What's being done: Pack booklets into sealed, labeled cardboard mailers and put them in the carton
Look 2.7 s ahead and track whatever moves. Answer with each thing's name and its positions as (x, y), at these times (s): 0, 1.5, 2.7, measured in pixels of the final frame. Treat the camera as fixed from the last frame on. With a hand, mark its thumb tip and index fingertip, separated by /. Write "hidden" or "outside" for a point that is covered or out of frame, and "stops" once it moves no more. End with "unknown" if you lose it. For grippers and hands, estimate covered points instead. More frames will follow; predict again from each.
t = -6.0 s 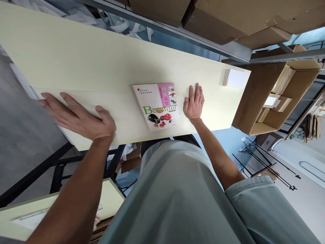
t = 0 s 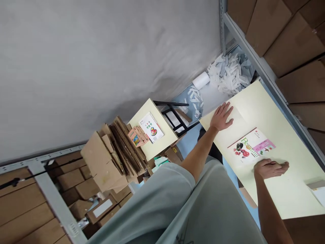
left hand: (232, 118)/(232, 107) (231, 121)/(230, 107) (224, 125)/(227, 112)

